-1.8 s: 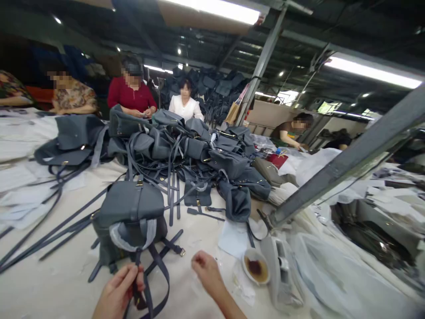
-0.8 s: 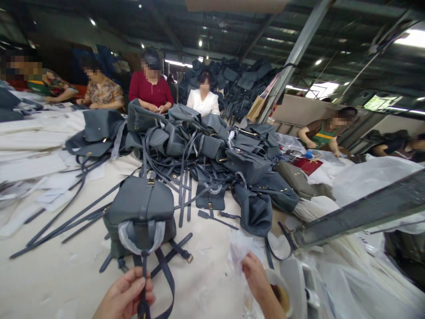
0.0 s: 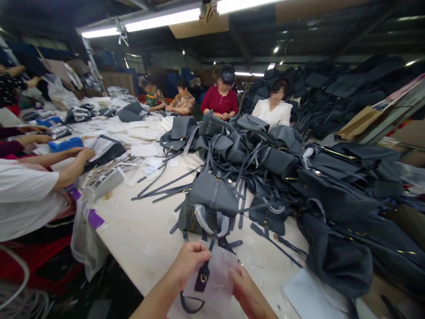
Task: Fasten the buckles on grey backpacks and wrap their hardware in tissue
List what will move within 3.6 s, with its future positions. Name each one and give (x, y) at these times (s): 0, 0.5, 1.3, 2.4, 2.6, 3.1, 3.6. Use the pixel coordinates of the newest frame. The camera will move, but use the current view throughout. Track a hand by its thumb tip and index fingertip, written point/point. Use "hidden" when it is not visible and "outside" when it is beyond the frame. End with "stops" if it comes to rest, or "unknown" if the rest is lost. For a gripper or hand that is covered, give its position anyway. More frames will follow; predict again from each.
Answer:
white tissue sheet: (216, 276) (213, 261) (215, 268) (210, 282) (207, 282) (205, 278) (216, 280)
left hand: (213, 254)/(206, 259) (210, 256)/(208, 247) (216, 255)/(212, 256) (219, 253)/(217, 260) (217, 254)/(214, 263) (212, 260)/(207, 263) (223, 262)/(218, 267)
right hand: (231, 263)/(216, 257) (207, 271)/(208, 256) (217, 277)/(211, 261) (227, 284)/(218, 264) (211, 297)/(206, 293) (208, 266)/(210, 269) (212, 272)/(212, 264)

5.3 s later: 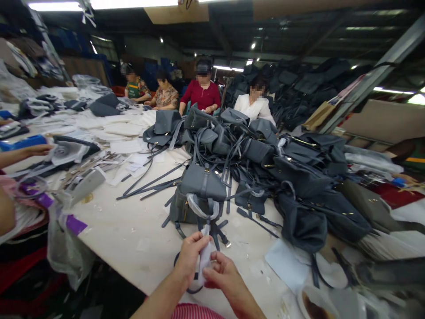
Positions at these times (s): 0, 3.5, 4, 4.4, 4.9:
white tissue sheet: (205, 257) (207, 227) stops
right hand: (205, 264)/(207, 259) outside/(375, 318) outside outside outside/(317, 298)

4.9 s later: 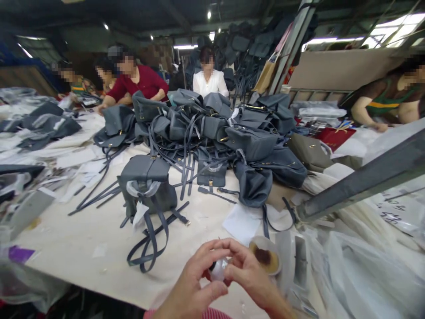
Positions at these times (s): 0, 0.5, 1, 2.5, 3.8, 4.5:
small roll of clear tape: (218, 269) (199, 282) (198, 303) (202, 301) (316, 264) (311, 258)
left hand: (221, 291)/(232, 252) (201, 307)/(206, 275) outside/(206, 300) outside/(213, 295) (305, 264)/(323, 263) (305, 257)/(316, 251)
right hand: (217, 273)/(213, 253) (207, 290)/(199, 280) (209, 302)/(204, 308) (210, 295)/(212, 309) (339, 281)/(330, 283) (328, 271)/(318, 271)

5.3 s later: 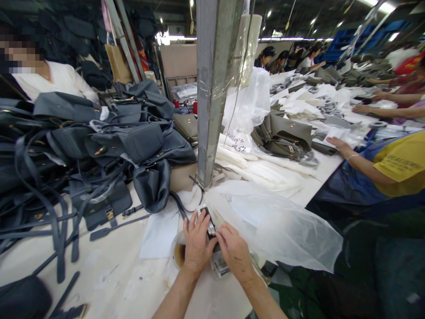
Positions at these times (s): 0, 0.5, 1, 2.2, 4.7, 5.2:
left hand: (212, 235)/(211, 218) (202, 242)/(205, 219) (192, 264)/(200, 241) outside unknown
right hand: (218, 233)/(215, 237) (218, 237)/(216, 243) (224, 248)/(222, 256) (228, 284)/(228, 284) outside unknown

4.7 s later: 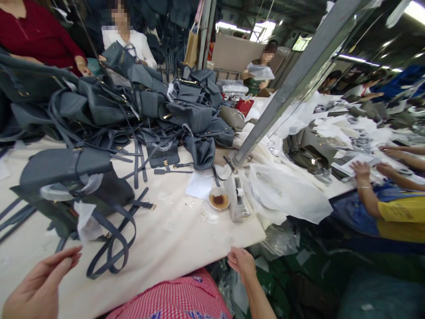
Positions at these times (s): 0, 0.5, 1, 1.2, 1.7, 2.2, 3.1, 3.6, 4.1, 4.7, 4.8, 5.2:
grey backpack with gold buckles: (72, 188) (72, 188) (109, 187) (110, 190) (115, 188) (113, 189) hidden hidden (94, 194) stops
white tissue sheet: (86, 222) (86, 222) (99, 221) (101, 222) (102, 236) (104, 238) hidden hidden (90, 238) (101, 232) (101, 238) (101, 255)
piece of clear tape: hidden hidden hidden hidden hidden hidden hidden (248, 215) (136, 222) (65, 231) (66, 231) (74, 231)

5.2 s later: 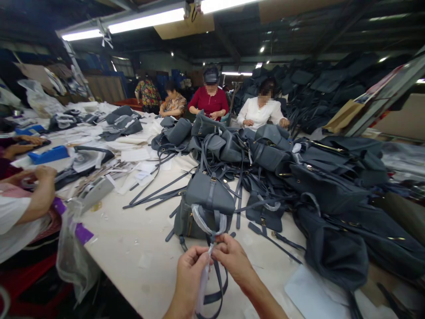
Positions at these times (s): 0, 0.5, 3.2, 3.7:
grey backpack with gold buckles: (207, 206) (206, 208) (177, 125) (177, 125)
grey backpack with gold buckles: (264, 212) (264, 212) (260, 204) (242, 187)
left hand: (210, 252)/(209, 254) (210, 252)/(201, 255) (203, 172)/(200, 174) unknown
right hand: (211, 252)/(212, 243) (211, 248)/(206, 239) (269, 208)/(264, 202) (267, 171)/(272, 178)

